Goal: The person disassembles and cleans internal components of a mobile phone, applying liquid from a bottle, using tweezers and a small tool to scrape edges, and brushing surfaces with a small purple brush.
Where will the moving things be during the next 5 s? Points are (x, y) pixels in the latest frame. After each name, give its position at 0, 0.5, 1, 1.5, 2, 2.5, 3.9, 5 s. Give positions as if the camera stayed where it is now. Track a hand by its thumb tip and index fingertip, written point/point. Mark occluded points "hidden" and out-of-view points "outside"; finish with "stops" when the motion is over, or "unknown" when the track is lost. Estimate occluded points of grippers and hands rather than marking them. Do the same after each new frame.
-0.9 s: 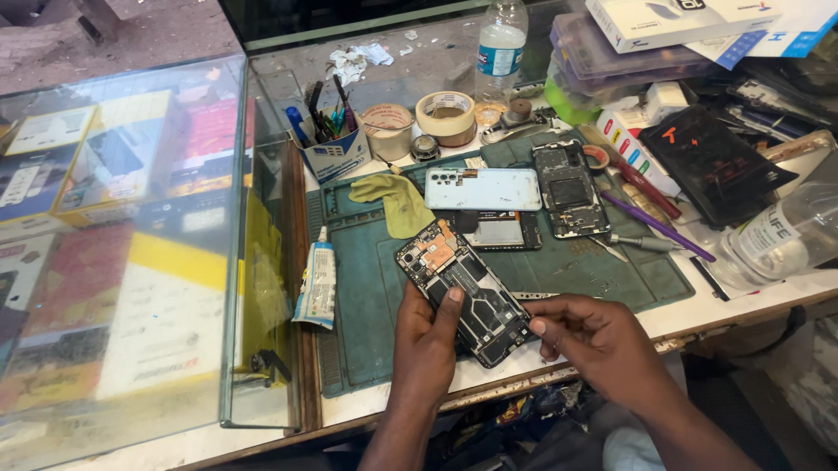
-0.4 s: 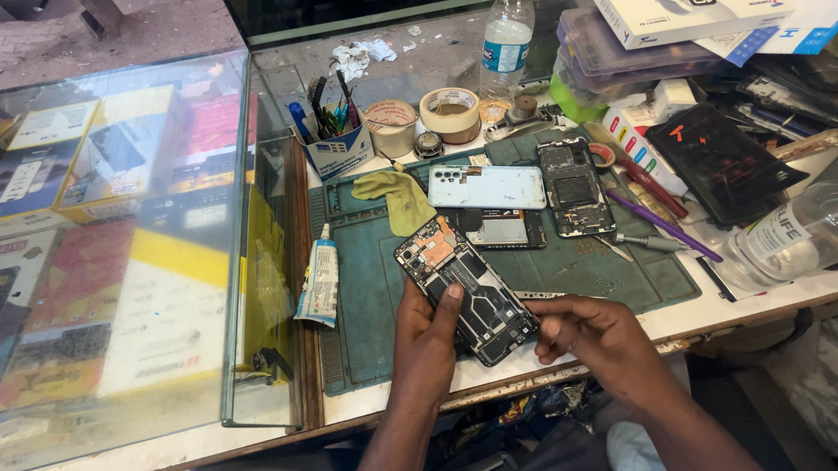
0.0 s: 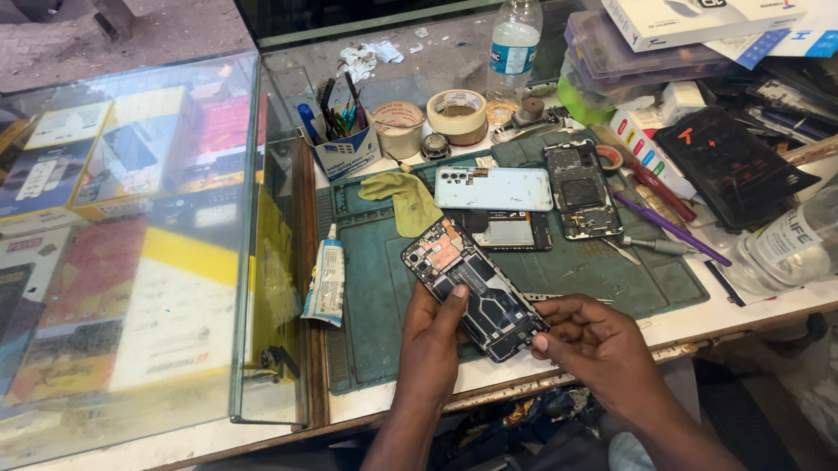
black smartphone with exposed back internals: (474, 289) (473, 288) (467, 298) (448, 304) (415, 309) (419, 313) (424, 314) (430, 315)
left hand: (461, 288)/(459, 264) (478, 287)/(440, 251) (475, 288)/(430, 243) (381, 285)/(424, 238) (342, 280)/(407, 233) (339, 280)/(416, 230) (360, 271)/(424, 233) (369, 269)/(434, 234)
right hand: (540, 342)/(534, 310) (537, 346)/(536, 310) (520, 368)/(522, 335) (495, 384)/(508, 378) (595, 280)/(596, 270) (584, 270)/(584, 261) (623, 259)/(621, 249) (639, 254)/(634, 232)

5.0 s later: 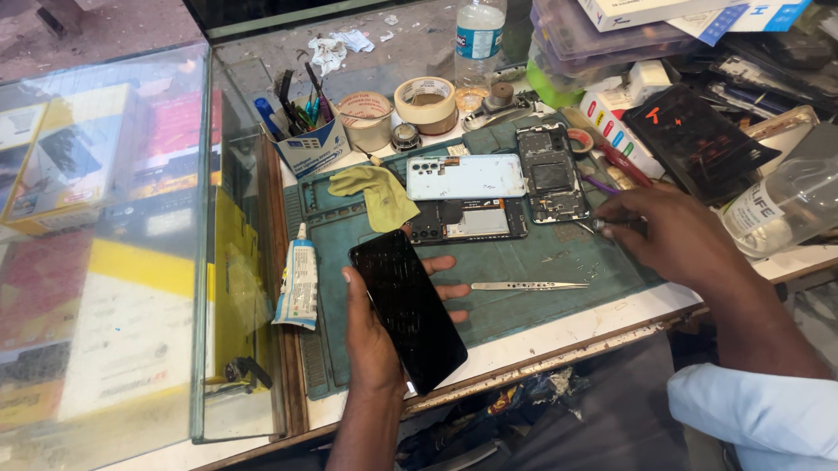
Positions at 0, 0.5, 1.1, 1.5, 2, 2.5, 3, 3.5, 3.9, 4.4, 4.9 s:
right hand: (613, 235)/(607, 214) (600, 226)/(602, 217) (592, 223)/(600, 218) (589, 224)/(603, 216) (591, 223)/(603, 217) (590, 222)/(604, 215) (589, 221)/(602, 219) (586, 223)/(599, 220) (588, 219)/(598, 220) (609, 222)/(619, 213) (575, 261)/(576, 249)

